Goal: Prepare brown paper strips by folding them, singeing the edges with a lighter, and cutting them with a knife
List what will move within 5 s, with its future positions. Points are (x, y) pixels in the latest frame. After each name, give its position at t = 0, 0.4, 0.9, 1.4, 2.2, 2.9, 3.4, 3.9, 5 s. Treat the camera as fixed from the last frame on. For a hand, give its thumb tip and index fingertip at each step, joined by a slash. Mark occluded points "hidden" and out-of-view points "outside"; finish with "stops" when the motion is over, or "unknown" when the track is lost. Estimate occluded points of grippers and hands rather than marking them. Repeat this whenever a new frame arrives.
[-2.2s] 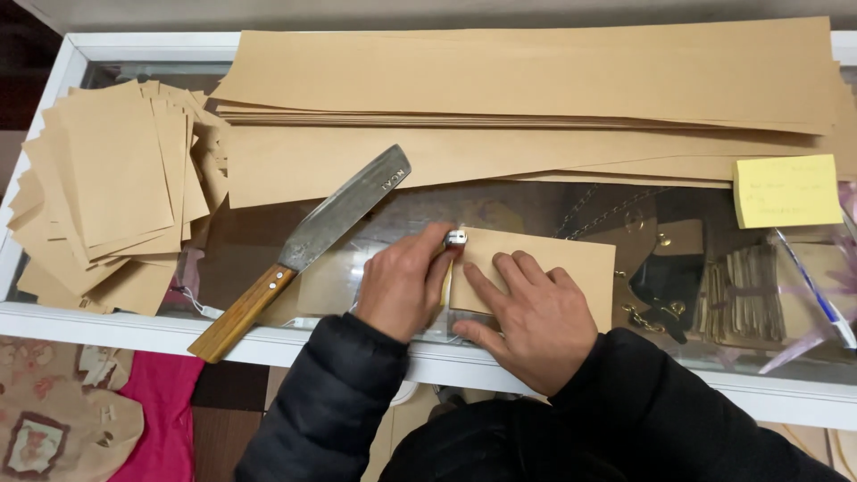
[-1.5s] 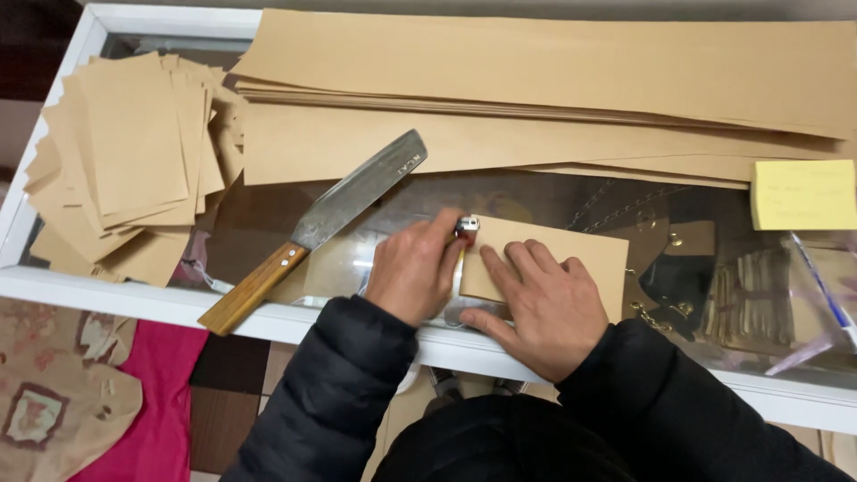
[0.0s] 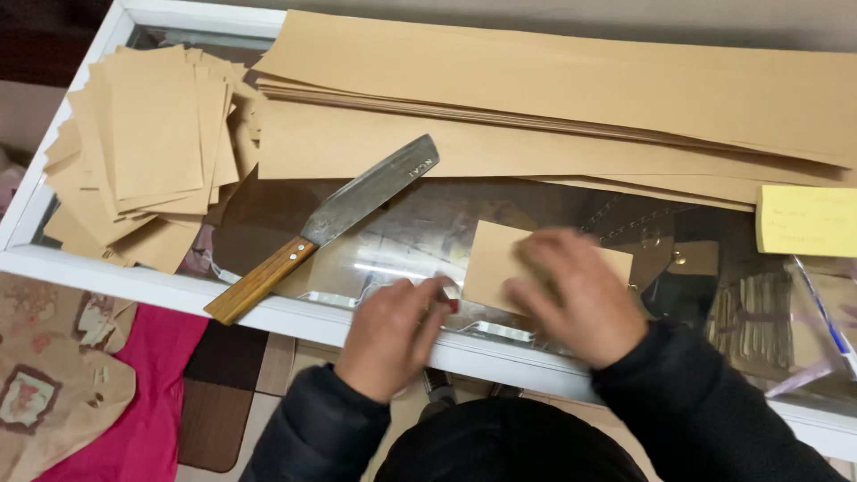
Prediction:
red lighter: (449, 297) (424, 292) stops
knife with wooden handle: (325, 225) (325, 225) (325, 225) (327, 228) (416, 257) (413, 259) (413, 263) (413, 263) (512, 253)
small folded brown paper: (546, 274) (545, 283) (545, 304) (607, 259) (644, 262) (646, 264) (649, 269) (649, 270) (612, 283)
left hand: (443, 308)/(448, 279) (418, 275)/(396, 226) (506, 279)/(509, 273) (323, 263)/(285, 219) (394, 291)/(370, 258) (392, 293)/(370, 264) (391, 297)/(369, 268) (391, 298)/(370, 269) (492, 287)/(466, 257)
right hand: (506, 289)/(520, 245) (539, 301)/(574, 228) (572, 308)/(572, 283) (625, 270)/(610, 283) (660, 268)/(643, 289) (662, 270)/(648, 291) (663, 275)/(646, 294) (664, 277)/(648, 298) (629, 297)/(619, 306)

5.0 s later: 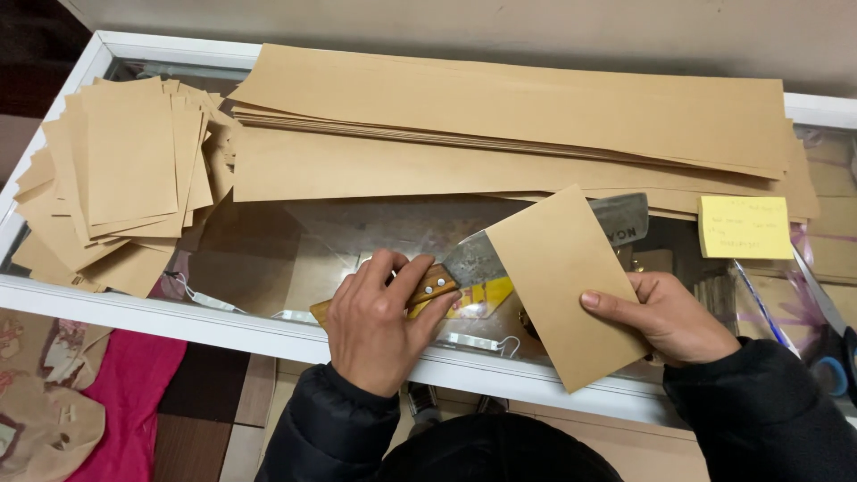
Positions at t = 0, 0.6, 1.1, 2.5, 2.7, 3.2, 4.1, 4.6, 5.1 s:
knife with wooden handle: (475, 262) (420, 281) (464, 272) (432, 281) (409, 286) (463, 281) (314, 245) (314, 241) (321, 242)
small folded brown paper: (572, 288) (600, 287) (559, 295) (584, 306) (597, 309) (553, 325) (569, 309) (536, 270) (446, 256)
left hand: (455, 294)/(429, 266) (392, 317)/(367, 278) (451, 306)/(425, 271) (409, 318)/(381, 278) (386, 321)/(361, 282) (447, 316)/(423, 278) (308, 279)/(275, 255) (320, 269)/(282, 239) (401, 307)/(401, 295)
right hand: (587, 300)/(580, 310) (614, 298)/(607, 309) (576, 305)/(570, 317) (597, 317)/(588, 327) (608, 317)/(598, 327) (571, 334)/(561, 342) (586, 320)/(583, 335) (554, 282)/(537, 295) (469, 285)/(445, 290)

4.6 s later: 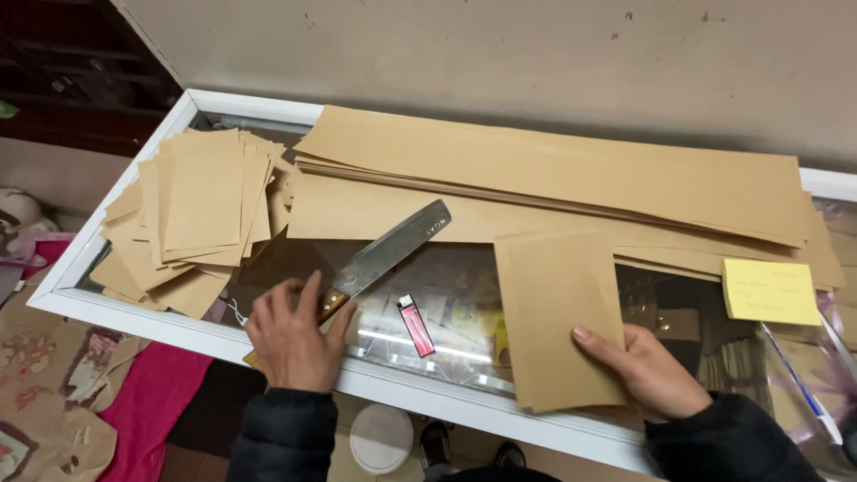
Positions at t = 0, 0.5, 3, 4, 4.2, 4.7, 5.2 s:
red lighter: (415, 325) (415, 325) (415, 325) (413, 321) (428, 317) (249, 292) (260, 301)
small folded brown paper: (561, 321) (479, 302) (171, 190) stops
long brown paper strip: (552, 171) (552, 171) (552, 171) (552, 171) (552, 171) (541, 164) (535, 164)
left hand: (355, 307)/(324, 276) (431, 347)/(431, 336) (381, 260)/(364, 232) (455, 356)/(423, 321) (419, 350)/(419, 322) (244, 306)/(242, 287) (317, 307)/(323, 295)
right hand: (578, 334)/(561, 346) (496, 331)/(472, 335) unknown

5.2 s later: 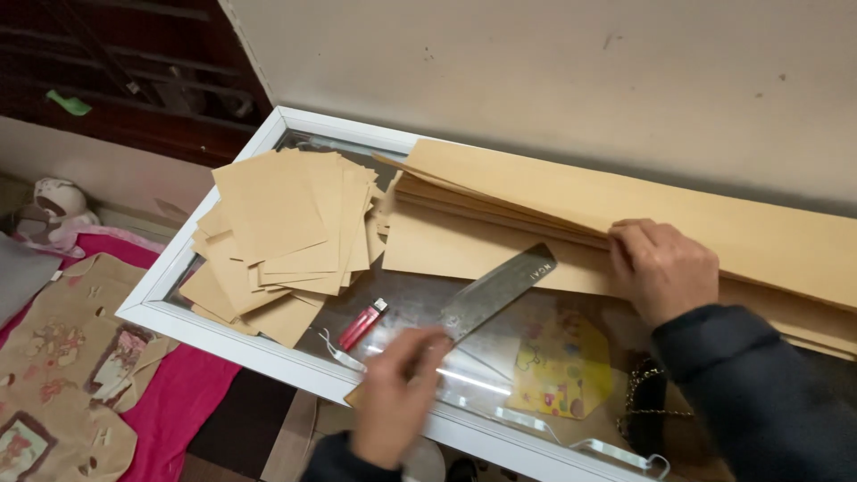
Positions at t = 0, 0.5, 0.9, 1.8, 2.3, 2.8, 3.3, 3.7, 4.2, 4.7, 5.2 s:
long brown paper strip: (649, 214) (608, 353) (546, 335) (511, 362) (647, 407) (646, 413) (648, 414) (647, 413) (646, 411) (678, 416) (722, 433)
left hand: (443, 347)/(445, 334) (549, 338)/(531, 329) (497, 311)/(467, 290) (435, 337)/(432, 300) (695, 456)/(747, 413) (728, 473)/(730, 422) (742, 476)/(742, 429) (743, 477)/(741, 430) (742, 477)/(740, 429) (687, 444)/(694, 396) (577, 424)/(595, 386)
right hand: (617, 235)/(615, 237) (633, 417)/(644, 376) (751, 456)/(739, 413) (824, 438)/(808, 443) (791, 452)/(781, 457) (810, 465)/(796, 467) (807, 459)/(795, 469) (799, 468)/(798, 472) (799, 467)/(796, 471) (832, 470)/(831, 472) outside

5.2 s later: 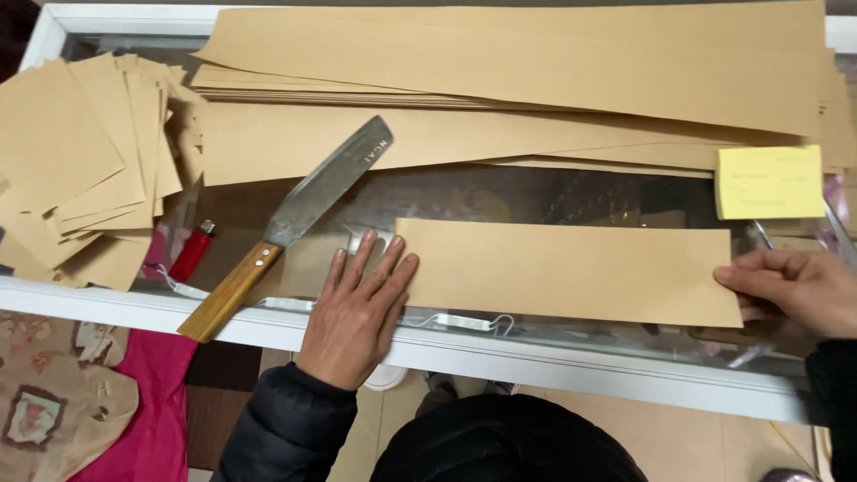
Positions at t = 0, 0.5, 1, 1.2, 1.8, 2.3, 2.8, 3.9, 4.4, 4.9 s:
red lighter: (191, 252) (191, 252) (191, 252) (191, 252) (197, 227) (324, 266) (352, 197) (297, 322) (294, 207) (277, 311)
long brown paper strip: (568, 272) (566, 271) (545, 272) (539, 270) (540, 269) (544, 271) (545, 268) (548, 274) (546, 271) (553, 273)
left hand: (406, 296)/(418, 256) (416, 322)/(414, 258) (417, 318)/(412, 258) (413, 314)/(406, 253) (210, 248)/(194, 210) (354, 272)/(363, 246) (380, 212)/(381, 200) (367, 308)/(371, 290) (381, 204)/(380, 191) (382, 292)/(383, 276)
right hand: (721, 274)/(721, 280) (723, 271)/(728, 281) (432, 298)/(432, 250) (417, 300)/(423, 246) (410, 299)/(417, 258) (404, 308)/(407, 262) (399, 306)/(402, 260) (406, 305)/(405, 263) stops

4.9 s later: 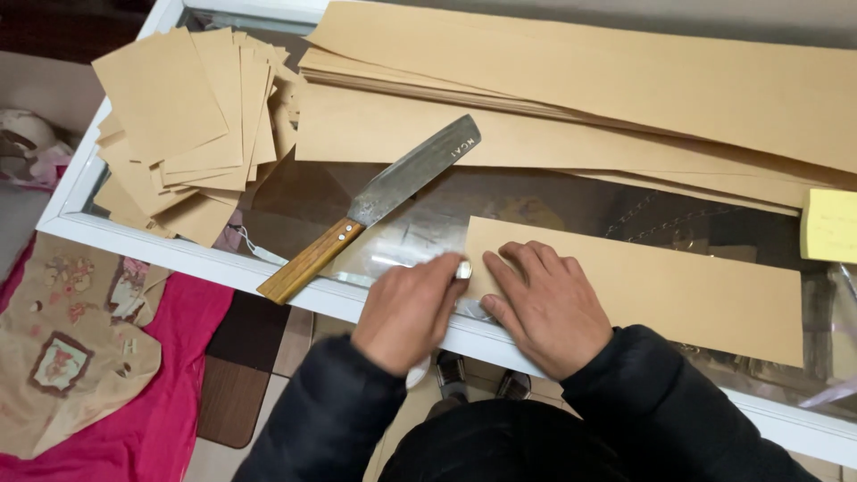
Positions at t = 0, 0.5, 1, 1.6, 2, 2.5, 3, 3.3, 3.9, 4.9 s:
red lighter: (462, 270) (415, 284) (430, 286) (430, 286) (430, 286) (430, 286) (430, 286) (430, 286) (430, 286) hidden
knife with wooden handle: (372, 206) (372, 206) (372, 206) (372, 206) (372, 206) (369, 211) (415, 229) (434, 243) (433, 247) (454, 240)
long brown paper strip: (633, 291) (634, 302) (637, 307) (639, 306) (640, 324) (668, 306) (692, 314) (705, 316) (706, 316) (690, 314)
left hand: (461, 286)/(462, 271) (418, 268)/(408, 231) (503, 253)/(479, 220) (506, 247)/(506, 198) (512, 263)/(504, 277) (365, 245)/(337, 203) (403, 273)/(378, 232) (418, 280)/(397, 242) (420, 283)/(397, 247) (444, 278)/(417, 240)
right hand: (483, 300)/(483, 261) (557, 286)/(570, 232) (556, 290)/(570, 240) (575, 287)/(578, 252) (605, 295)/(587, 298) (655, 266)/(638, 283) (678, 250)/(662, 275) (695, 248)/(690, 275) (695, 249)/(690, 281) (670, 250)/(659, 265)

